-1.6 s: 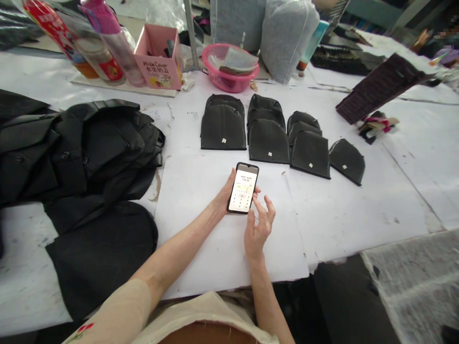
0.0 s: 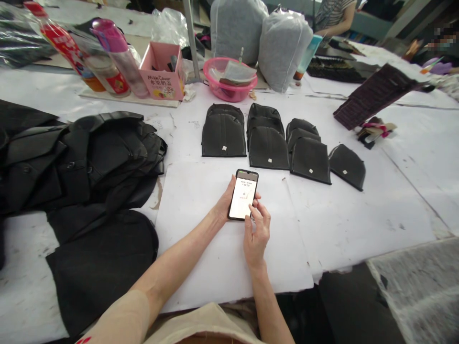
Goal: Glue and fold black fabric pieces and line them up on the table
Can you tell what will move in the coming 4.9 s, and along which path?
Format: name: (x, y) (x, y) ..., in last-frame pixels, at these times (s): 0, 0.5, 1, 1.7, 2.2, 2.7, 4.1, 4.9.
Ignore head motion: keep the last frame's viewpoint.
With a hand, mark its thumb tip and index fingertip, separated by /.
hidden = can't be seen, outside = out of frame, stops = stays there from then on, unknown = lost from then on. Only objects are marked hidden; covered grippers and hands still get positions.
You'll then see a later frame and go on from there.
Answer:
right hand: (249, 218)/(249, 206) (249, 218)/(249, 206) (249, 217)/(249, 206) (245, 217)/(243, 208) (247, 217)/(247, 206) (250, 218)/(250, 207) (250, 214)/(246, 205) (246, 225)/(242, 215)

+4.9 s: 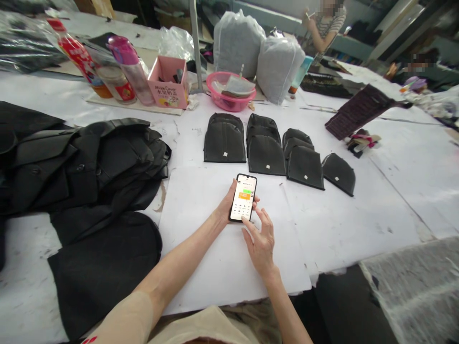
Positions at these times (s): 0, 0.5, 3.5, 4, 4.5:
black smartphone: (243, 199) (243, 197) (232, 86) (228, 87) (223, 88)
right hand: (246, 227)/(242, 217) (252, 209)/(247, 201) (240, 77)/(239, 83) unknown

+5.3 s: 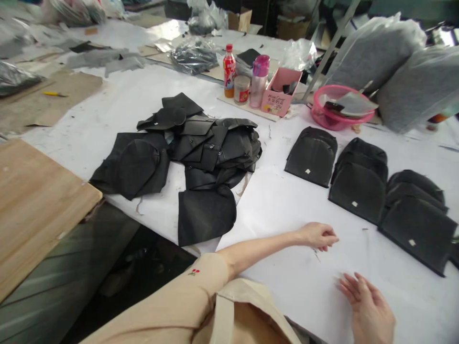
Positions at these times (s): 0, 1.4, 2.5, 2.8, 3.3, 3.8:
rounded black fabric piece: (207, 215) (237, 222) (271, 251) (268, 246) (268, 248) (278, 261)
left hand: (338, 242)/(336, 245) (263, 276)/(288, 281) (281, 227)/(278, 226) (273, 172)/(270, 171) (280, 229)/(281, 227) (305, 250)/(301, 242)
right hand: (358, 277)/(354, 276) (334, 280)/(328, 273) (313, 289)/(316, 278) (310, 290)/(309, 276) (308, 285)/(305, 278) (317, 288)/(312, 284)

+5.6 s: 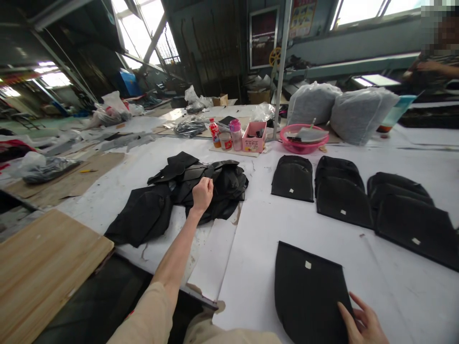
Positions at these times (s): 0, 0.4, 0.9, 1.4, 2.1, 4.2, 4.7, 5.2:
rounded black fabric piece: (221, 186) (216, 191) (250, 260) (250, 257) (250, 258) (250, 246) stops
left hand: (210, 180)/(211, 185) (191, 169)/(192, 173) (268, 234)/(268, 229) (244, 296)/(249, 284) (251, 196)/(251, 194) unknown

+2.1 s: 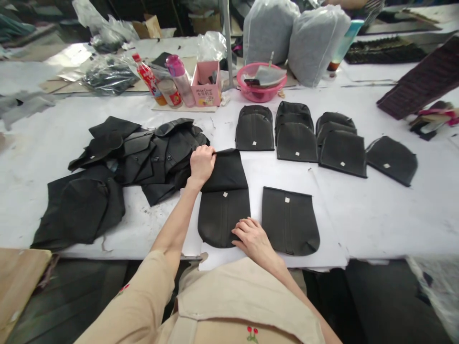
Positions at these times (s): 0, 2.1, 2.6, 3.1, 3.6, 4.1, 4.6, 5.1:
rounded black fabric piece: (224, 212) (222, 203) stops
glue bottle with green nozzle: hidden outside outside outside outside (434, 342) outside (424, 343)
small crumpled black rag: hidden outside outside outside outside (427, 267) outside outside
right hand: (233, 242)/(232, 234) outside outside outside outside outside/(428, 332) outside outside/(422, 328)

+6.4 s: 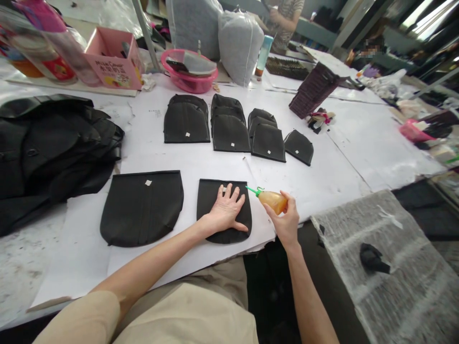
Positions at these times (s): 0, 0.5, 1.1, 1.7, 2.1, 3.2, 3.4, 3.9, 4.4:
glue bottle with green nozzle: (273, 202) (271, 194) (272, 193) (273, 196) (273, 201) (279, 219) (280, 222) (281, 231) (282, 238)
right hand: (266, 204)/(280, 191) (264, 197)/(275, 183) (264, 195)/(275, 183) (265, 198)/(276, 186) (268, 203)/(278, 190) (272, 221)/(282, 206) (273, 225)/(283, 209) (275, 234)/(285, 217) (275, 240)/(285, 223)

